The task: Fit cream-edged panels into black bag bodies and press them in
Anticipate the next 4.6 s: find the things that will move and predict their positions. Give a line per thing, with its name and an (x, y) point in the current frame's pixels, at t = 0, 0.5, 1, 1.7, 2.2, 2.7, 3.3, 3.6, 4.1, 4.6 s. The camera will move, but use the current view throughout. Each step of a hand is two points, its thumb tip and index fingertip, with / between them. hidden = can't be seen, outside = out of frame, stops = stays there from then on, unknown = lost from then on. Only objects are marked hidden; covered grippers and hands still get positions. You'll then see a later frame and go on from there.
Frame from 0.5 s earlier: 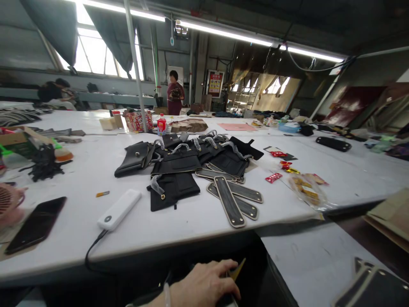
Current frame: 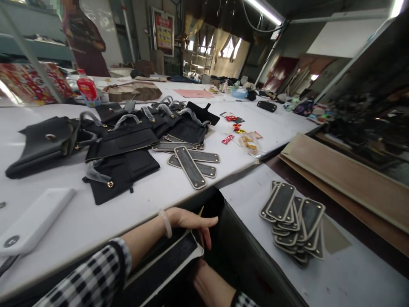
black bag with cream-edged base panel: (163, 273) (163, 265) (167, 262) (169, 262) (169, 259) (169, 257) (168, 258) (159, 263) (143, 290) (156, 281)
yellow plastic scraper: hidden (213, 227) (214, 271) (208, 267) (205, 266) (200, 265) (198, 262) (189, 258) (177, 278) (211, 239)
left hand: (217, 218)/(209, 256) (215, 226)/(205, 254) (195, 262)/(210, 248) (198, 257)/(213, 236) (199, 256)/(213, 232) (194, 254)/(213, 231) (193, 254)/(215, 228) (192, 241)/(210, 221) (188, 228)/(192, 229) (188, 232)/(194, 241)

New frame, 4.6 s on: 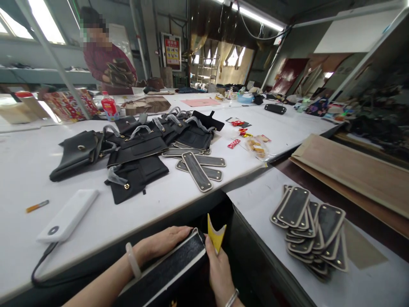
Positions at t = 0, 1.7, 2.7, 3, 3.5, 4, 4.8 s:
black bag with cream-edged base panel: (165, 273) (170, 278) (170, 270) (171, 268) (171, 272) (169, 280) (158, 281)
yellow plastic scraper: (216, 239) hidden (203, 228) (205, 228) (205, 232) (205, 243) (195, 238)
left hand: (193, 229)/(200, 239) (192, 231)/(192, 247) (191, 229)/(196, 219) (191, 228)/(197, 227) (192, 229)/(196, 232) (191, 233)/(197, 236) (95, 299)/(121, 280)

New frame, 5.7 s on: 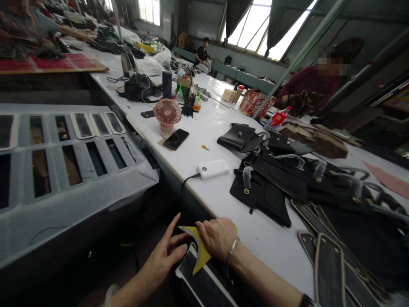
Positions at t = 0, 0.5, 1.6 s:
black bag with cream-edged base panel: (208, 288) (202, 282) (210, 297)
yellow plastic scraper: (201, 246) (202, 246) (207, 267)
left hand: (184, 242)/(178, 216) (187, 246)/(190, 229) (189, 240)/(198, 239)
right hand: (199, 223)/(206, 236) (190, 225)/(201, 231) (199, 239)/(207, 250)

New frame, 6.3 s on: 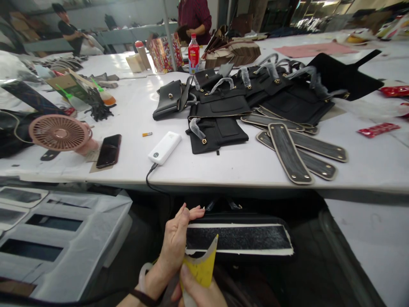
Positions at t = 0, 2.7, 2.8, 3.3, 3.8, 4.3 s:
black bag with cream-edged base panel: (233, 241) (238, 245) (235, 245) (238, 248) (231, 243) (233, 244)
yellow plastic scraper: (201, 271) (258, 156) (255, 154) (250, 151) (253, 156) (253, 156)
left hand: (188, 209)/(205, 215) (182, 249)/(182, 225) (182, 250)/(180, 225) (179, 245)/(181, 222) (186, 223)/(194, 215) (180, 221)/(192, 209)
right hand: (185, 262)/(175, 302) (256, 166)/(258, 160) (253, 161)/(256, 154) (253, 159)/(250, 154) (292, 222)/(272, 217) (280, 219)/(268, 211)

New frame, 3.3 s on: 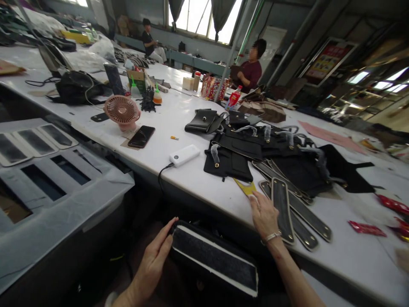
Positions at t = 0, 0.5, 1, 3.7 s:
black bag with cream-edged base panel: (214, 261) (209, 256) (209, 258) (203, 257)
left hand: (169, 234)/(175, 218) (180, 220)/(185, 219) (177, 216)/(187, 212) (178, 225)/(182, 205)
right hand: (251, 196)/(249, 191) (265, 260)/(249, 251) (255, 256)/(246, 248) (234, 254)/(244, 235)

